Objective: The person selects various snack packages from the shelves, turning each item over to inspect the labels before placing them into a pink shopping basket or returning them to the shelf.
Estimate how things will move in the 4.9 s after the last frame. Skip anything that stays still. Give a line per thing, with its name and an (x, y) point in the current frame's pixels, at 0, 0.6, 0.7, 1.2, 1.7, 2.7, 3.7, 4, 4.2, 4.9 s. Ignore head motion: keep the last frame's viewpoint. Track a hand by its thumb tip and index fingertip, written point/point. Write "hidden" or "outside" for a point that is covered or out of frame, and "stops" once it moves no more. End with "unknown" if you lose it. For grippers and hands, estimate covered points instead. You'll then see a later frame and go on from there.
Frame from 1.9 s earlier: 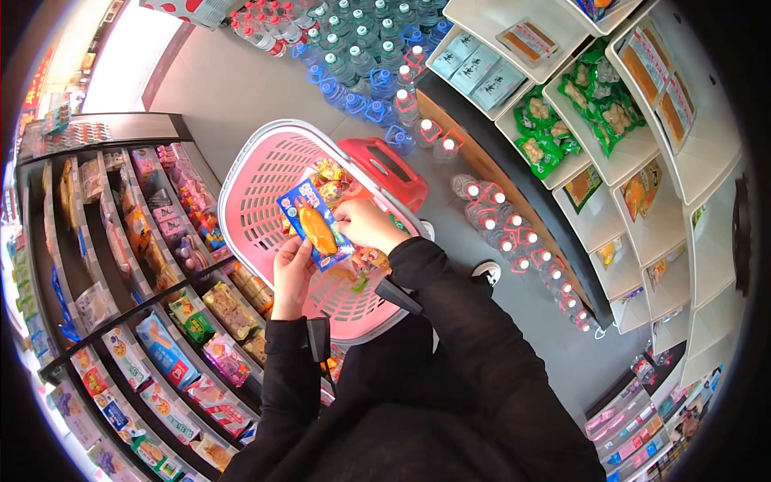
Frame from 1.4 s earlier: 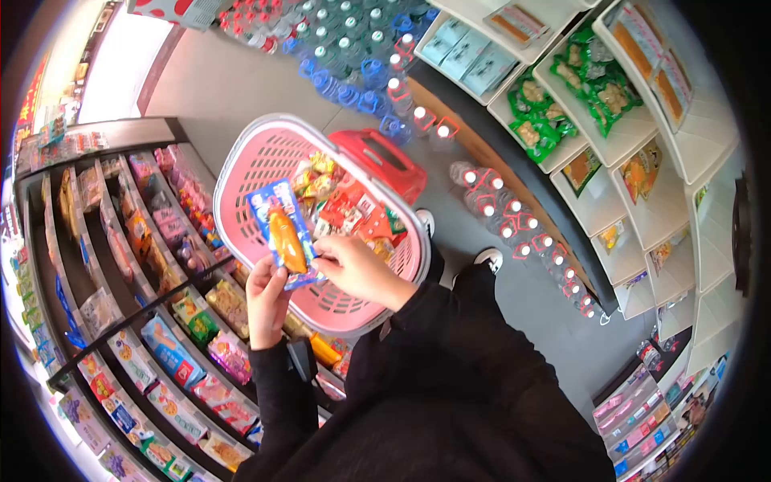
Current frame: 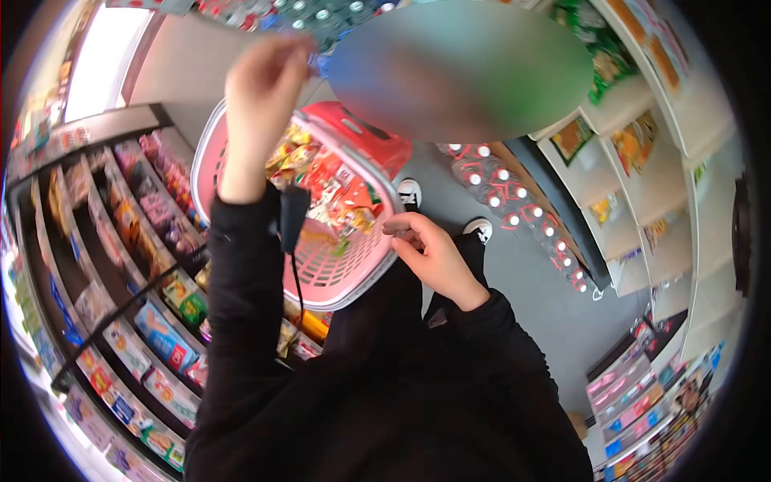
small red snack packet: (334, 200) (318, 183) (317, 177) (284, 208) (543, 337) hidden hidden hidden hidden hidden
small dark green snack packet: (375, 195) (375, 195) (375, 195) hidden hidden hidden hidden hidden hidden (375, 179)
left hand: (303, 58)/(309, 49) (322, 195)/(322, 196) (321, 193)/(322, 194) (276, 227)/(271, 226) (498, 339)/(500, 329) unknown
right hand: (396, 241)/(391, 222) (325, 197)/(328, 193) (325, 195)/(331, 192) (300, 224)/(312, 214) (565, 369)/(567, 348) unknown

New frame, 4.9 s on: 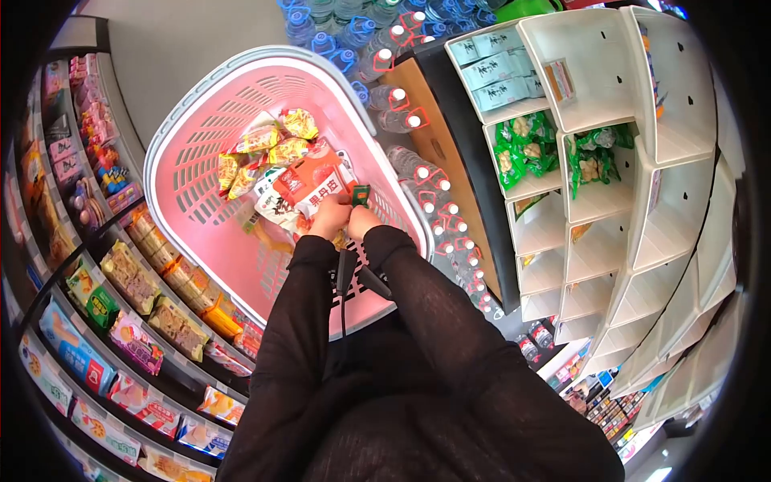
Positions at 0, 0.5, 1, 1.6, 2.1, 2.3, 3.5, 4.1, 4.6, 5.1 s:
small dark green snack packet: (359, 196) (331, 193) (612, 359) (689, 325) (681, 324) stops
small yellow wrapped snack: hidden hidden hidden hidden hidden hidden hidden (447, 301) (625, 326) (725, 241)
left hand: (351, 205)/(350, 201) (333, 203)/(333, 194) (619, 377)/(619, 368) (688, 341)/(690, 331) (672, 379)/(676, 373) (564, 330)/(571, 315) (340, 212)/(336, 202) (455, 320)/(452, 286) (636, 366)/(650, 345) (725, 286)/(727, 275)
right hand: (348, 224)/(354, 216) (347, 235)/(355, 222) (619, 375)/(618, 364) (669, 385)/(679, 383) (655, 395)/(662, 391) (602, 368)/(606, 366) (335, 238)/(337, 234) (500, 338)/(507, 298) (624, 363)/(632, 344) (674, 368)/(691, 356)

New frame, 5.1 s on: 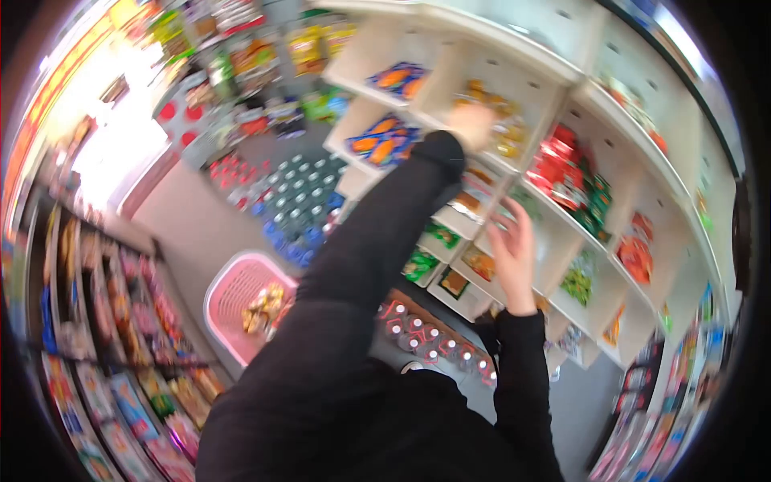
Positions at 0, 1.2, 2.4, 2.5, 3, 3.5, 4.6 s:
large orange-red hawthorn snack pouch: hidden (298, 324) (317, 306) (350, 318) (492, 349) (653, 315) (644, 253)
left hand: (488, 135)/(484, 130) (283, 331)/(286, 333) (279, 310)/(284, 300) (308, 316)/(313, 304) (456, 354)/(461, 339) (630, 315)/(635, 287) (635, 264)/(636, 244)
right hand: (493, 228)/(509, 199) (306, 343)/(311, 335) (344, 326)/(347, 325) (380, 335)/(377, 330) (509, 377)/(502, 373) (662, 336)/(655, 327) (646, 254)/(644, 254)

